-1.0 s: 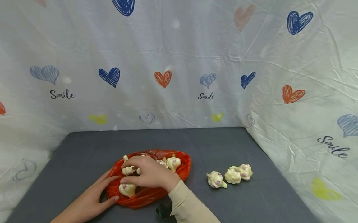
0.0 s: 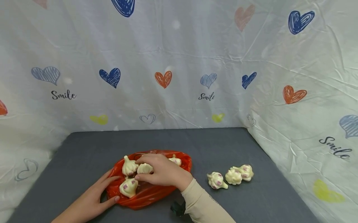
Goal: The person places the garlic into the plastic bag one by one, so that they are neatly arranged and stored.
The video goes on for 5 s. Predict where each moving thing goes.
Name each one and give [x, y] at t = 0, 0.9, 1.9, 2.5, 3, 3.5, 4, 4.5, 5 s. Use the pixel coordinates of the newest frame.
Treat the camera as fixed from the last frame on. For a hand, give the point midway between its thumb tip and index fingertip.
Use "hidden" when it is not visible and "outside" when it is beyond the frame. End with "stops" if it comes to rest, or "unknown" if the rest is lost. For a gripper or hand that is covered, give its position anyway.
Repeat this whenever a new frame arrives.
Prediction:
right hand: [133, 171] [154, 169] [177, 170] [191, 172] [199, 175] [205, 178] [208, 181] stops

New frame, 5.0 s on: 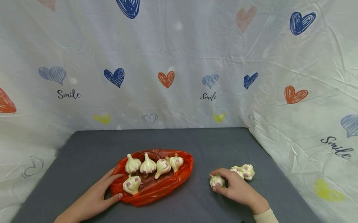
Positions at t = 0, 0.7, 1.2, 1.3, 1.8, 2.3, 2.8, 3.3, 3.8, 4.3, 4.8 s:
white garlic bulb with purple marks: [217, 182] [216, 180] [212, 176] [210, 175] [204, 170] [196, 168] [187, 168] [180, 169] [171, 169] [162, 170] [153, 171]
right hand: [210, 182] [208, 180] [204, 176] [202, 175] [197, 171] [189, 168] [180, 168] [173, 169] [163, 169] [155, 171] [147, 173]

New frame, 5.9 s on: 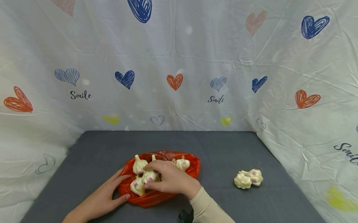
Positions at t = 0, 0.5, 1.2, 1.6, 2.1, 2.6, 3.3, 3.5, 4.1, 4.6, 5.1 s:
right hand: [142, 179] [143, 180] [142, 182] [142, 183] [142, 184] [142, 185] [143, 184] [143, 183] [147, 178] [155, 175] [164, 171]

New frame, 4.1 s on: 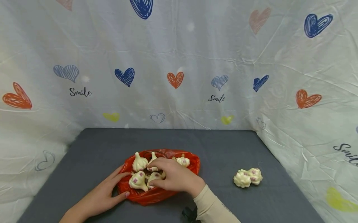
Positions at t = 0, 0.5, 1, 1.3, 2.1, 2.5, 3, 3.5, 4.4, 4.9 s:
right hand: [147, 176] [154, 173] [164, 170] [172, 167] [187, 166] [193, 166] [199, 167] [206, 167] [220, 172] [227, 174]

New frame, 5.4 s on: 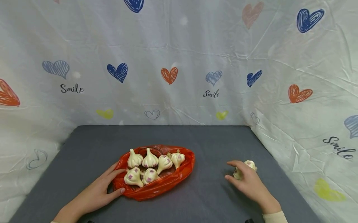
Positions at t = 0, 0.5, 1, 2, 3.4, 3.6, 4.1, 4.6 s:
white garlic bulb with purple marks: [238, 174] [238, 174] [238, 177] [232, 175] [209, 161] [204, 160] [195, 156] [186, 155]
right hand: [225, 171] [227, 175] [227, 176] [222, 174] [199, 160] [195, 159] [187, 156] [178, 155]

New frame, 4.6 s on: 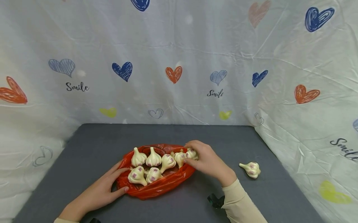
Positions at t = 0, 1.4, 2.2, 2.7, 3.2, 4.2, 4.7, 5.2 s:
white garlic bulb with purple marks: [192, 155] [173, 161] [169, 166] [168, 167] [167, 172] stops
right hand: [182, 154] [162, 161] [159, 166] [158, 168] [158, 169] [162, 164] [170, 159] [182, 156]

